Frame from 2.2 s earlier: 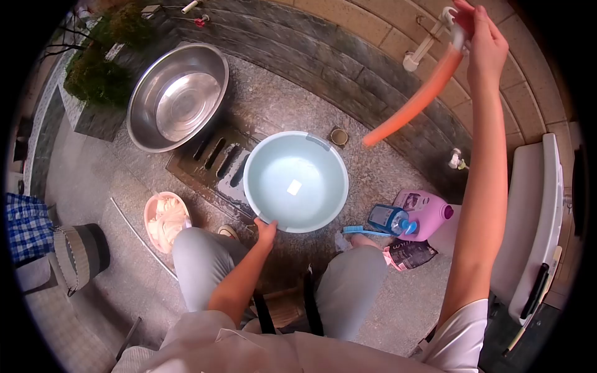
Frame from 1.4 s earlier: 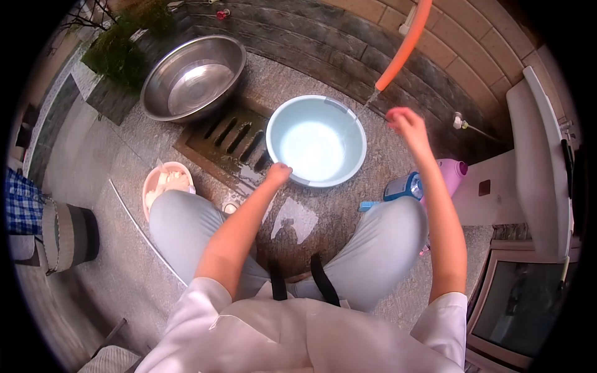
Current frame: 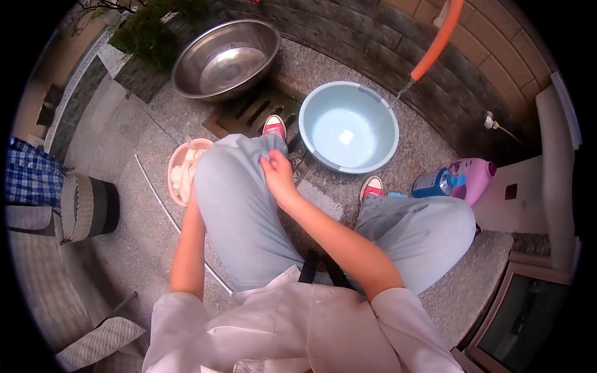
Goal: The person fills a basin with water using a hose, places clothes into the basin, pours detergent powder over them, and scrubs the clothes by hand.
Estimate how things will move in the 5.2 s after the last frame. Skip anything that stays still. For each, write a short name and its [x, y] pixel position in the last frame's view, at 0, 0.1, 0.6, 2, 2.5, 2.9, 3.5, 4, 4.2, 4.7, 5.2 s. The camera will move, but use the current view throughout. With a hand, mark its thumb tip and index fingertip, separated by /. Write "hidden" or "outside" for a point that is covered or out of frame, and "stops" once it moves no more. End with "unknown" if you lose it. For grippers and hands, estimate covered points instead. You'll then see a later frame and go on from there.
left hand: [198, 162]/[211, 156] [183, 170]/[198, 161] [184, 202]/[177, 183] [243, 150]/[246, 154] [251, 140]/[252, 144] [246, 140]/[241, 139] [236, 163]/[234, 160] [226, 170]/[229, 167] [226, 175]/[228, 171] [221, 139]/[223, 144] [219, 146]/[225, 144]
right hand: [255, 160]/[257, 161] [253, 161]/[255, 163] [252, 188]/[256, 172] [282, 148]/[285, 146] [277, 145]/[283, 140] [282, 155]/[284, 146] [277, 174]/[281, 164] [285, 159]/[280, 163] [284, 169]/[286, 168] [281, 140]/[281, 140] [277, 144]/[274, 141]

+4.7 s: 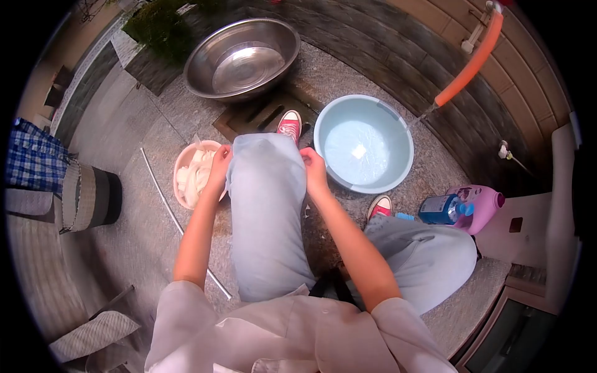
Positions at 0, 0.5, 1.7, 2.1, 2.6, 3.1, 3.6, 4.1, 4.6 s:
left hand: [233, 150]/[235, 155] [231, 156]/[237, 153] [368, 213]/[368, 210] [369, 209]/[359, 205] [359, 222]/[356, 224] [355, 245]/[354, 243] [370, 245]/[365, 244] [366, 210]/[369, 218] [392, 211]/[389, 215]
right hand: [296, 157]/[297, 157] [292, 161]/[289, 156] [513, 262]/[511, 257] [407, 249]/[405, 248] [384, 250]/[383, 249] [373, 249]/[373, 249] [379, 247]/[379, 247] [390, 244]/[390, 244] [400, 242]/[400, 241]

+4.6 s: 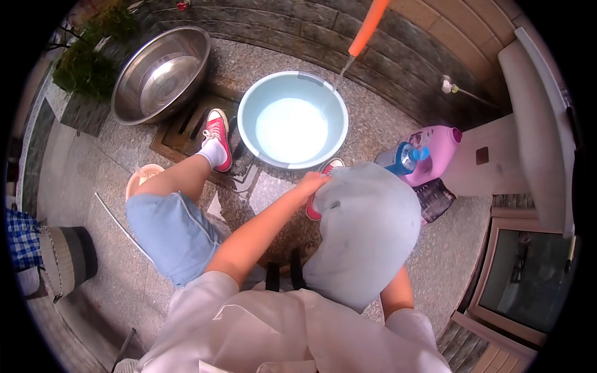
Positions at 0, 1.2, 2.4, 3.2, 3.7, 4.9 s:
left hand: [333, 178]/[333, 183] [340, 153]/[335, 156] [309, 270]/[307, 265] [369, 154]/[369, 153] [359, 165]/[357, 155] [347, 133]/[342, 133]
right hand: [357, 206]/[358, 206] [397, 163]/[400, 162] [380, 273]/[383, 275] [401, 155]/[394, 151] [402, 159]/[399, 156] [394, 146]/[397, 151]

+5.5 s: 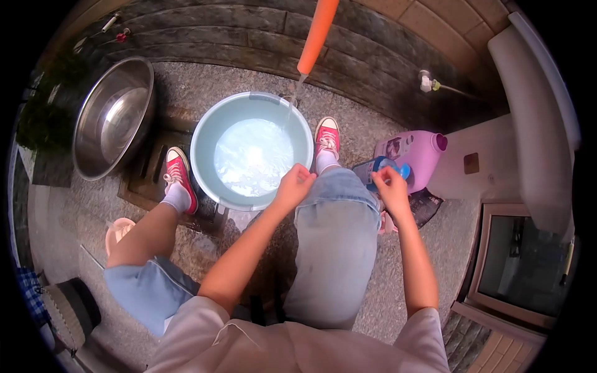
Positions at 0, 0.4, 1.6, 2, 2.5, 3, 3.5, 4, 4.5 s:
left hand: [313, 181]/[310, 179] [304, 202]/[302, 200] [274, 213]/[272, 210] [92, 338]/[85, 329] [115, 290]/[116, 289] [134, 206]/[138, 207] [125, 236]/[128, 237] [143, 192]/[150, 195] [150, 218]/[154, 219]
right hand: [371, 178]/[374, 181] [355, 189]/[357, 192] [369, 214]/[355, 209] [178, 333]/[166, 321] [142, 271]/[144, 269] [161, 202]/[165, 200] [151, 215]/[154, 219] [162, 180]/[166, 181] [165, 207]/[169, 206]

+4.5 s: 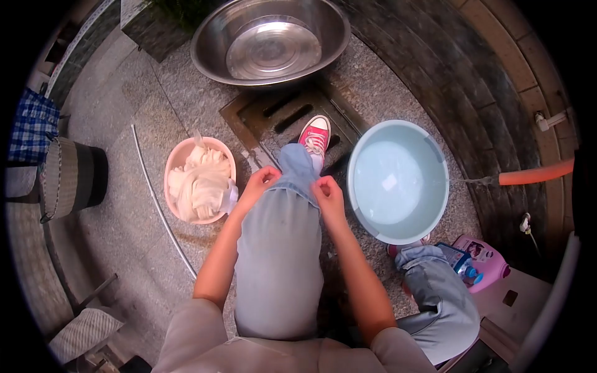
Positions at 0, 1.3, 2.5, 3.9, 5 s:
left hand: [275, 175]/[278, 177] [213, 216]/[233, 196] [375, 215]/[366, 199] [367, 214]/[357, 197] [368, 215]/[358, 199]
right hand: [314, 183]/[318, 184] [372, 255]/[364, 249] [414, 229]/[421, 228] unknown

